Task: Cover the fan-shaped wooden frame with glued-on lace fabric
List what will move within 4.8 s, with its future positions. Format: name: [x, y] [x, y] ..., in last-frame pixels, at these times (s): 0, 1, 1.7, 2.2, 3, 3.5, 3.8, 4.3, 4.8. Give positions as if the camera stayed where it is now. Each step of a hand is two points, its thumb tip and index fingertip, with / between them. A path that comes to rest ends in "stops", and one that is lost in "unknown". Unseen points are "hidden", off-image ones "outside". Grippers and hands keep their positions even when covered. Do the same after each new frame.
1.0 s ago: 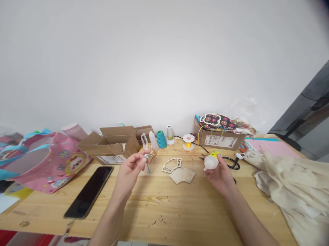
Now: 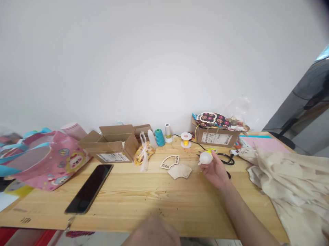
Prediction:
translucent glue bottle: [206, 158] [200, 160] [195, 150] stops
short blue cord: hidden [152, 159] [147, 166] [155, 177] hidden hidden hidden hidden hidden
right hand: [209, 150]/[207, 152] [200, 153]/[196, 157] [186, 163]/[183, 162] [170, 176]/[166, 176] [233, 145]/[231, 138] [200, 168]/[197, 164] [187, 167]/[184, 168] [193, 164]/[191, 169] [188, 166]/[189, 175]

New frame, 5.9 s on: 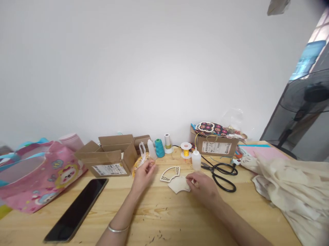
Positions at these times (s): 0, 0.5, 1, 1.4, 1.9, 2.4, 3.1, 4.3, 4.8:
fan-shaped openwork wooden frame: [170, 173] [170, 173] [172, 172] [171, 173] [173, 174] [173, 171] [173, 165] [183, 174] [184, 175]
solid beige fan-shaped piece: [180, 184] [180, 184] [181, 183] [182, 181] [180, 189] [178, 194] stops
left hand: [156, 165]/[156, 164] [161, 168]/[161, 169] [166, 170]/[167, 172] [164, 168]/[165, 170] [174, 182]/[175, 176] [175, 177]/[174, 166] [172, 168]/[172, 158] [180, 180]/[181, 163] [181, 183]/[182, 165]
right hand: [188, 180]/[186, 180] [187, 192]/[182, 171] [187, 190]/[183, 171] [190, 186]/[184, 169] [187, 194]/[181, 175] [196, 165]/[199, 156] [196, 163]/[195, 158] [187, 159]/[194, 146] [190, 156]/[196, 148]

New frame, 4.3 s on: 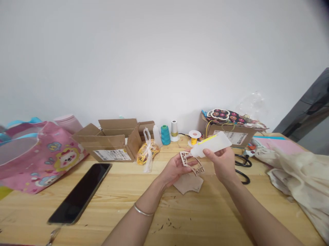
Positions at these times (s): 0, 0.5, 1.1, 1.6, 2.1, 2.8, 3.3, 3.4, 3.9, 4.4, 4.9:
fan-shaped openwork wooden frame: [192, 163] [193, 164] [193, 164] [192, 164] [194, 167] [197, 169] [199, 172] stops
left hand: [192, 170]/[191, 151] [193, 173]/[192, 155] [192, 174]/[192, 156] [192, 174]/[191, 156] [193, 176]/[192, 157] [195, 176]/[197, 160] [195, 174]/[201, 164] stops
right hand: [203, 148]/[209, 134] [205, 144]/[210, 136] [209, 141]/[209, 137] [212, 141]/[212, 138] [212, 141]/[211, 139] [207, 145]/[208, 142] [204, 148]/[206, 143] [204, 149]/[206, 144] [204, 149]/[206, 145] [203, 150]/[205, 146] [201, 152]/[203, 146]

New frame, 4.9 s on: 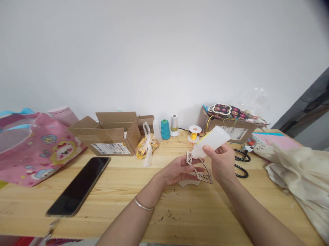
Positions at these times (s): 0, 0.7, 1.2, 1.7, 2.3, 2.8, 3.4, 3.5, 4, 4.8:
right hand: [203, 146]/[205, 140] [199, 149]/[203, 142] [199, 149]/[203, 142] [199, 150]/[202, 142] [199, 152]/[202, 143] [199, 151]/[203, 144] [200, 152]/[204, 145] [200, 152]/[203, 145] [202, 148]/[205, 144] [205, 144]/[209, 138]

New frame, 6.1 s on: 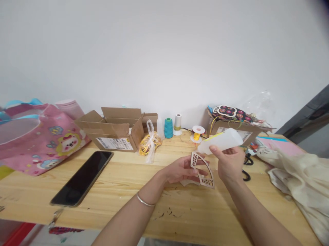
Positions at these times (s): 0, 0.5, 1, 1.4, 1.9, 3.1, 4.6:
translucent glue bottle: [220, 141] [218, 144] [219, 143] [218, 144] [217, 147] [221, 142] [227, 142]
right hand: [209, 145]/[213, 140] [208, 149]/[212, 143] [208, 149]/[213, 141] [208, 149]/[213, 143] [206, 153]/[209, 147] [211, 147]/[215, 141] [213, 149]/[217, 146]

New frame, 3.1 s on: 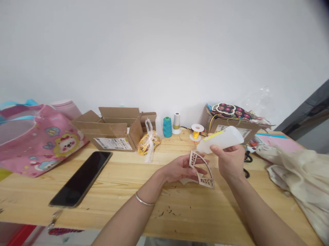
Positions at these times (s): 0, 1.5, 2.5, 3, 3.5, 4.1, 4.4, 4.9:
translucent glue bottle: [220, 140] [225, 140] [227, 141] [226, 143] [230, 141] [230, 139] [230, 138] [234, 136]
fan-shaped openwork wooden frame: [202, 169] [198, 166] [194, 163] [195, 167] [194, 165] [193, 163] [192, 158] [194, 157]
left hand: [197, 173]/[205, 157] [194, 172]/[202, 155] [189, 166]/[196, 152] [190, 170]/[198, 156] [189, 169]/[196, 157] [188, 168]/[191, 152] [188, 161]/[188, 149] [189, 158]/[188, 154]
right hand: [210, 145]/[213, 139] [212, 147]/[216, 144] [213, 148]/[216, 141] [212, 151]/[215, 143] [219, 149]/[219, 142] [220, 145]/[221, 132] [221, 144]/[222, 133] [224, 141]/[225, 132]

